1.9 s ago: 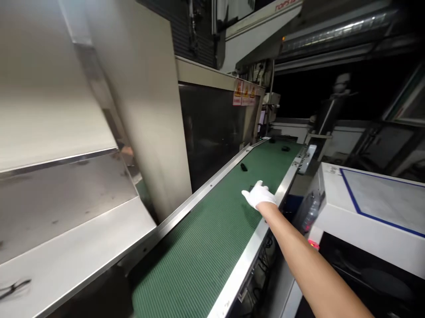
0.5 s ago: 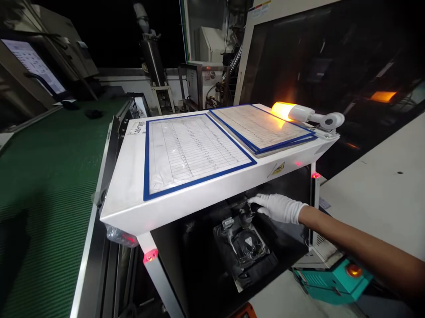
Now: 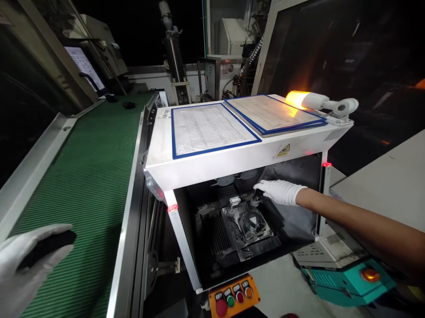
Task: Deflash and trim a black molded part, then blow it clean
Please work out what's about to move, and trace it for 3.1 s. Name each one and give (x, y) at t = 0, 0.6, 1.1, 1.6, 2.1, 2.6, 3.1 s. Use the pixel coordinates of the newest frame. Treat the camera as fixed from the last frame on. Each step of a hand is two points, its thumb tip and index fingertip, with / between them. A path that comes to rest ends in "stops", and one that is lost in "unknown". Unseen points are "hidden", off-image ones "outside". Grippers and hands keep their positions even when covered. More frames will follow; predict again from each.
right hand: (264, 194)/(255, 188) (265, 199)/(255, 189) (265, 199)/(256, 188) stops

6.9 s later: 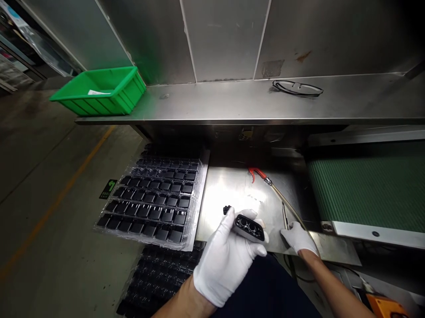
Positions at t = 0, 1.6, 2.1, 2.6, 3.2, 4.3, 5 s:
black molded plastic shell: (249, 229) (256, 238) (260, 242) (251, 231) (239, 228) (222, 227) (222, 227)
white-handled trimming knife: (286, 218) hidden hidden (284, 218) (283, 217) (278, 201) (278, 201)
left hand: (239, 209)/(254, 216) (240, 210)/(265, 227) (243, 212)/(270, 229) (237, 203)/(259, 222) (241, 207)/(253, 219) (219, 202)/(231, 217) (206, 207)/(222, 220)

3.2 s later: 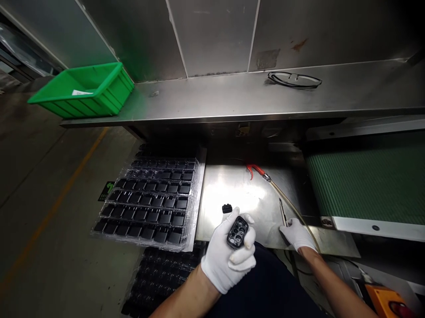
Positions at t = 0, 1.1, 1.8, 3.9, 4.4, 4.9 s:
black molded plastic shell: (237, 232) (219, 233) (219, 231) (261, 238) (258, 236) (257, 236)
white-handled trimming knife: (283, 214) (276, 205) stops
left hand: (238, 210)/(251, 223) (215, 206)/(228, 220) (202, 211)/(219, 223) (267, 240)/(265, 210) (260, 238)/(259, 209) (252, 236)/(263, 224)
right hand: (281, 220)/(286, 223) (238, 264)/(226, 238) (234, 244)/(224, 250) unknown

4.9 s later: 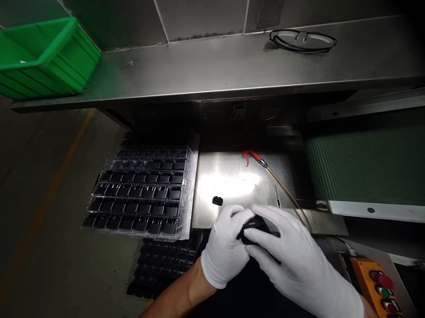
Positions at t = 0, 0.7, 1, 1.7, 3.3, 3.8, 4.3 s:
black molded plastic shell: (253, 230) (249, 229) (250, 222) (253, 218) (234, 217) (231, 224) (227, 221)
white-handled trimming knife: (277, 197) (277, 197) (277, 197) (277, 197) (269, 233) (250, 234) hidden
left hand: (247, 229)/(259, 216) (248, 228)/(257, 222) (260, 225)/(262, 222) (257, 224)/(260, 213) (222, 192)/(244, 205) (215, 200)/(240, 209) (211, 198)/(233, 206)
right hand: (254, 234)/(244, 234) (255, 242)/(257, 235) (259, 226)/(256, 206) (251, 222)/(250, 198) (284, 245)/(290, 278) (264, 224)/(292, 299) unknown

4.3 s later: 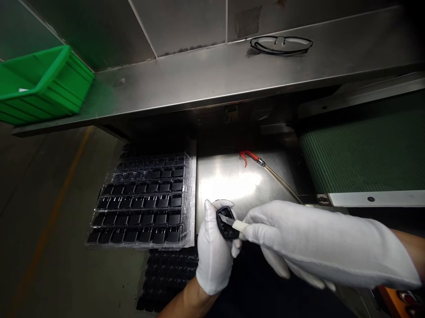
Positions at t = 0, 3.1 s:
black molded plastic shell: (227, 223) (217, 211)
left hand: (210, 203)/(232, 209) (221, 208)/(217, 198)

